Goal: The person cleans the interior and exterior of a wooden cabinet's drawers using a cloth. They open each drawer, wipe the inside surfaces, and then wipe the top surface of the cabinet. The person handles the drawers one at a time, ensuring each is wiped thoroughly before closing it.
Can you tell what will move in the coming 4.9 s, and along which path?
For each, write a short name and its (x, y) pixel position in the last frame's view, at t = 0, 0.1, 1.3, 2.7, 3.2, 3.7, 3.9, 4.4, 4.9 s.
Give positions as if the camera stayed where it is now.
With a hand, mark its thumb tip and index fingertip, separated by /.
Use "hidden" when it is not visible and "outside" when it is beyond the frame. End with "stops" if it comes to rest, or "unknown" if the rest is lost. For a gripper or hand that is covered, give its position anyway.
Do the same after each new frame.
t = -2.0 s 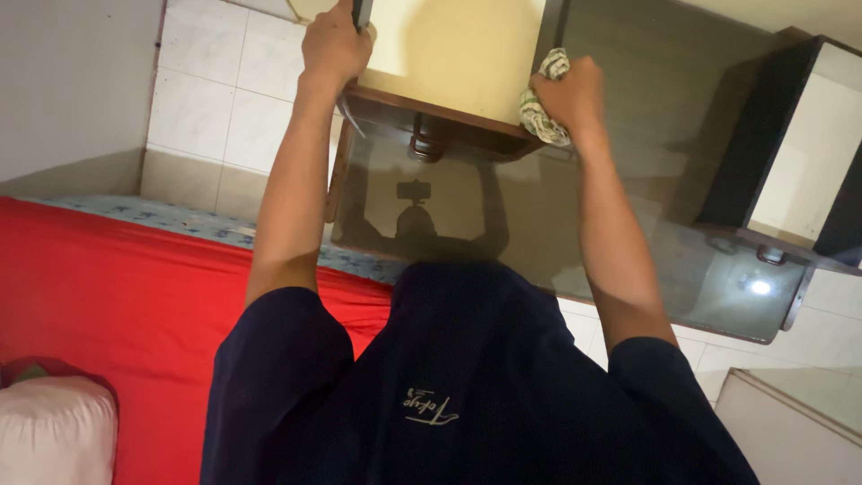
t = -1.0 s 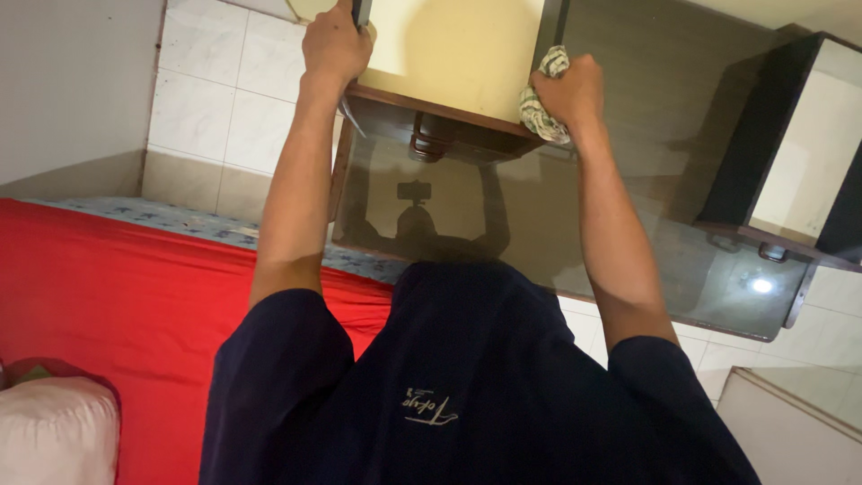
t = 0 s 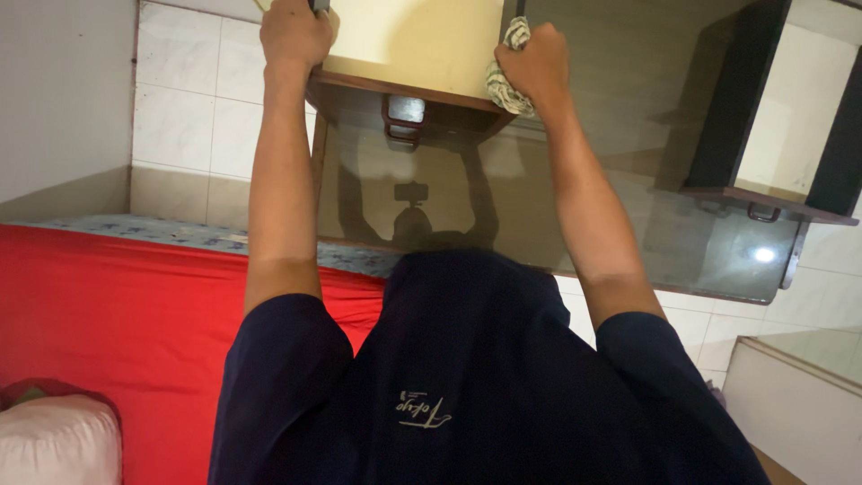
green and white checked cloth: (506, 78) (507, 79) (507, 76) (568, 109) (782, 122) (820, 213) (820, 222) (716, 278) (727, 263)
dark wooden drawer with cream interior: (415, 23) (415, 24) (418, 20) outside stops
dark wooden drawer with cream interior: (791, 108) (791, 108) (791, 108) (791, 108) (791, 108) (812, 82) (813, 88) (721, 147) (670, 182)
left hand: (320, 14)/(311, 13) (319, 14)/(305, 13) (320, 13)/(310, 7) outside (718, 95)/(717, 71) (775, 195)/(773, 168) (759, 191)/(748, 177) (698, 259)/(672, 244) (628, 238)/(632, 220)
right hand: (503, 48)/(524, 53) (503, 46)/(528, 52) (505, 45)/(524, 52) (597, 72)/(579, 91) (837, 85)/(808, 99) (841, 195)/(851, 183) (842, 203)/(843, 198) (735, 258)/(744, 248) (740, 243)/(735, 240)

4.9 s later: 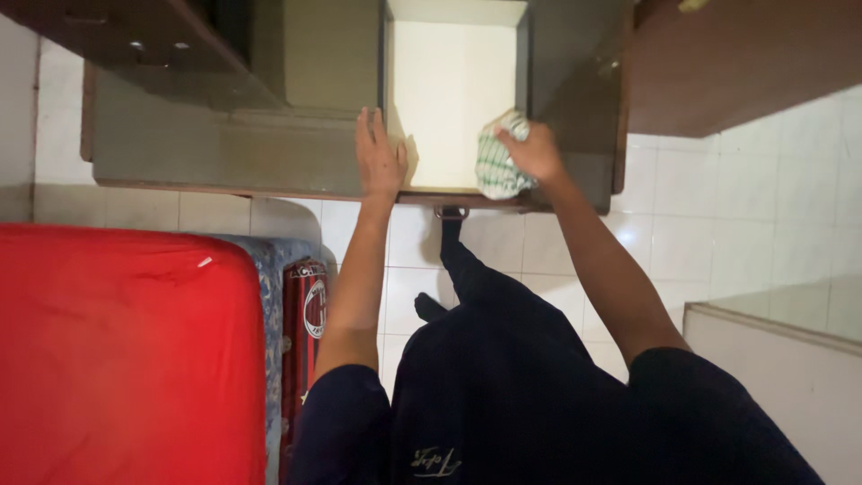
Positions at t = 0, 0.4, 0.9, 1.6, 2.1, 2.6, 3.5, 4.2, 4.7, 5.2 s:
green and white checked cloth: (501, 156) (494, 23) (400, 13) (441, 28) (444, 95) (522, 94) outside (548, 41) outside outside
dark wooden drawer with cream interior: (455, 100) (453, 102) (453, 79) (459, 87) (443, 79) (444, 89) (451, 91) (452, 95) stops
left hand: (399, 142)/(376, 112) (383, 132)/(375, 112) (382, 68)/(367, 58) (397, 75)/(384, 73) (400, 79)/(375, 42) (442, 126)/(433, 67) (467, 136)/(463, 70) stops
right hand: (499, 132)/(504, 135) (476, 41)/(493, 14) (391, 43)/(390, 6) (419, 48)/(437, 17) (437, 110)/(441, 89) (501, 110)/(528, 77) outside (540, 76)/(547, 33) (533, 4)/outside outside

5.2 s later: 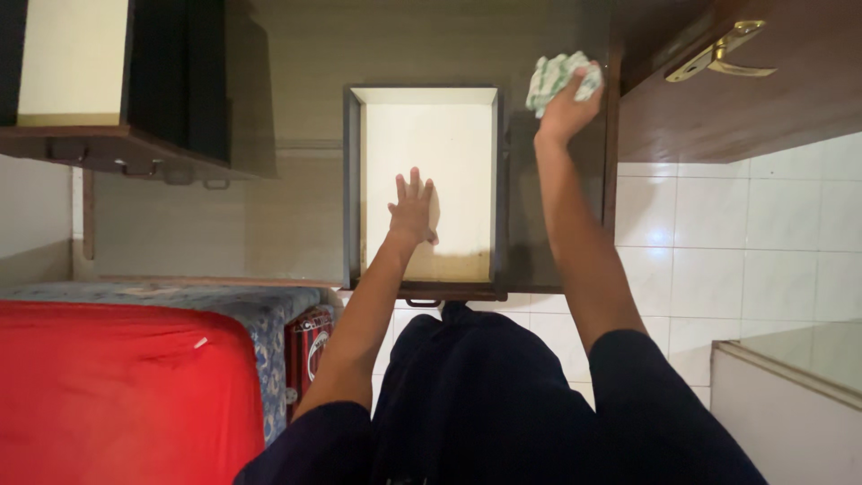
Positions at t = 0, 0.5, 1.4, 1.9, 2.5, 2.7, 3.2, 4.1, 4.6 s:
green and white checked cloth: (560, 82) (506, 159) (504, 141) (509, 223) (459, 319) (442, 320) (458, 310) (504, 290) (449, 335)
dark wooden drawer with cream interior: (426, 189) (427, 185) (426, 191) (429, 182) (422, 243) (427, 239) (421, 247) (423, 242) (415, 270)
left hand: (435, 243)/(429, 177) (436, 245)/(432, 178) (435, 248)/(429, 181) (442, 239)/(424, 183) (400, 331)/(368, 282) (398, 310)/(365, 272) (391, 313)/(352, 279) (383, 333)/(357, 300) (398, 332)/(374, 291)
right hand: (577, 70)/(588, 60) (501, 194)/(495, 159) (504, 169)/(492, 136) (508, 253)/(497, 221) (458, 346)/(438, 321) (440, 351)/(418, 323) (450, 331)/(434, 306) (502, 315)/(500, 285) (466, 326)/(458, 312)

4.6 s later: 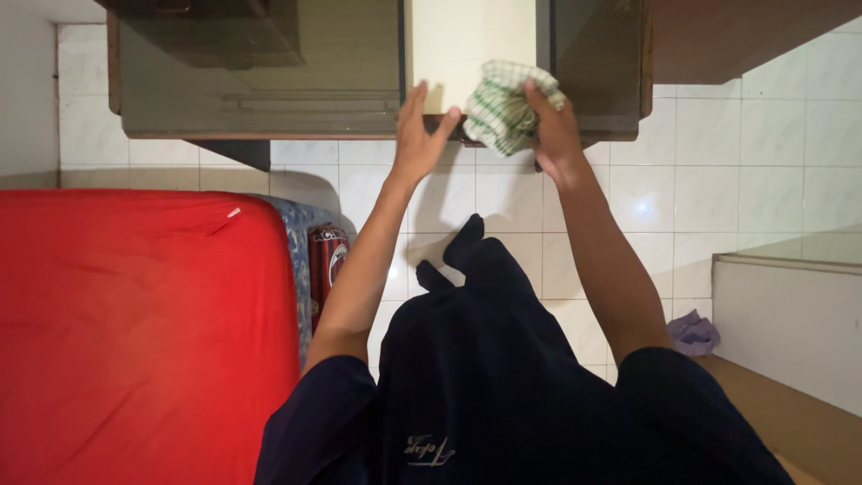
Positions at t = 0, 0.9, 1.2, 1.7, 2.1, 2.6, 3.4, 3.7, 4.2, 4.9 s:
green and white checked cloth: (509, 105) (365, 50) (402, 81) (406, 51) outside outside outside outside outside outside
dark wooden drawer with cream interior: (474, 43) (480, 21) (476, 18) outside outside outside (466, 5) outside outside outside
left hand: (457, 112)/(426, 85) (403, 79)/(386, 50) (436, 95)/(420, 90) (406, 57)/(389, 47) outside outside outside outside outside (491, 9)/outside
right hand: (530, 84)/(519, 81) (472, 89)/(485, 69) (470, 90)/(481, 69) (463, 86)/(478, 75) (461, 69)/(475, 71) outside (511, 1)/outside outside outside outside

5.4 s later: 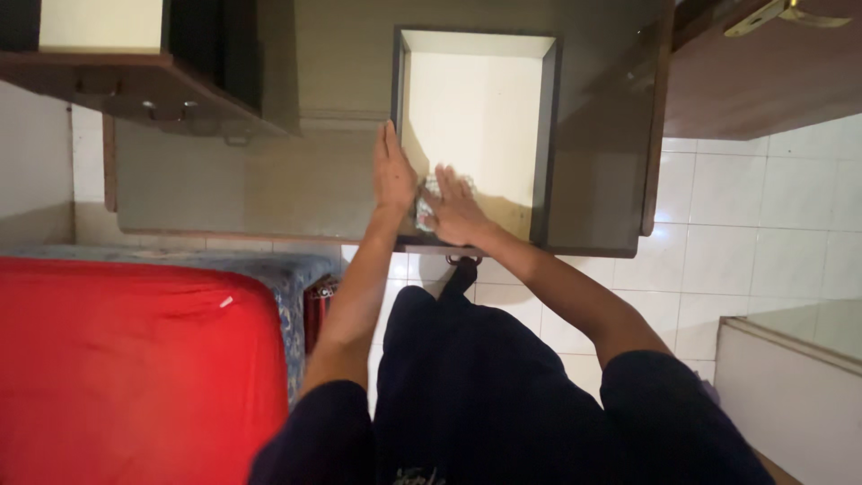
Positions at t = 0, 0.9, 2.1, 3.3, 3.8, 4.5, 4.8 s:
green and white checked cloth: (439, 199) (486, 73) (505, 154) (506, 106) (537, 178) (544, 169) (564, 199)
dark wooden drawer with cream interior: (474, 140) (466, 123) (475, 170) (470, 198) (514, 217) (537, 234) (554, 228)
left hand: (399, 154)/(389, 119) (395, 147)/(380, 117) (491, 220)/(457, 191) (443, 237)/(420, 235) (492, 277)/(457, 295) (509, 287)/(473, 299) (522, 274)/(484, 287)
right hand: (423, 217)/(424, 181) (449, 98)/(467, 66) (523, 182)/(513, 154) (492, 126)/(501, 96) (526, 200)/(534, 164) (546, 197)/(543, 163) (549, 197)/(541, 179)

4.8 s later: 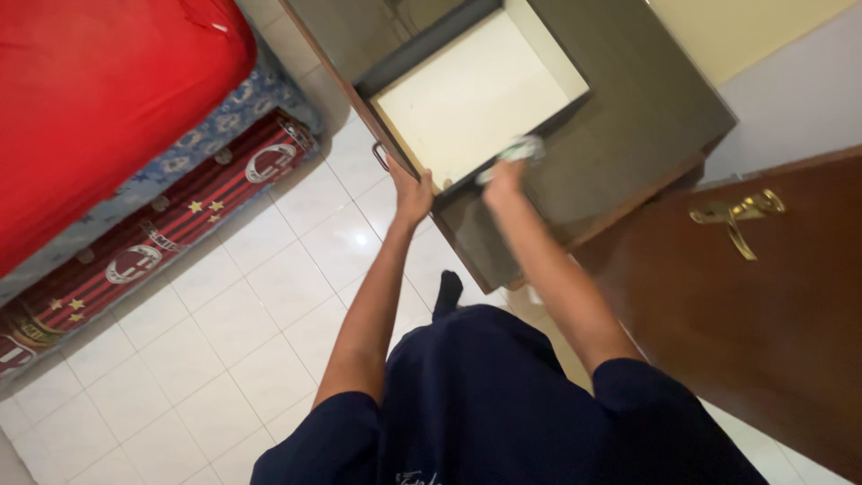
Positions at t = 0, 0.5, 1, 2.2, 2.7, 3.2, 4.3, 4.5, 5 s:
green and white checked cloth: (513, 158) (553, 116) (491, 203) (550, 119) (485, 172) (520, 114) (432, 157) (489, 117) (467, 104)
dark wooden drawer with cream interior: (471, 97) (487, 115) (469, 70) (469, 70) (469, 70) (469, 70) (428, 84) (410, 61) outside
left hand: (428, 170)/(394, 146) (445, 189)/(413, 169) (463, 223)/(422, 205) (459, 182)/(440, 164) (441, 171)/(431, 154) (439, 174)/(430, 157) (397, 175)/(373, 135) (398, 172)/(381, 132) (425, 123)/(418, 97)
right hand: (505, 142)/(515, 127) (532, 141)/(551, 112) (501, 236)/(492, 204) (526, 125)/(544, 98) (463, 195)/(469, 161) (490, 127)/(512, 99) (427, 182)/(418, 162) (470, 128)/(470, 112) (446, 119)/(447, 116)

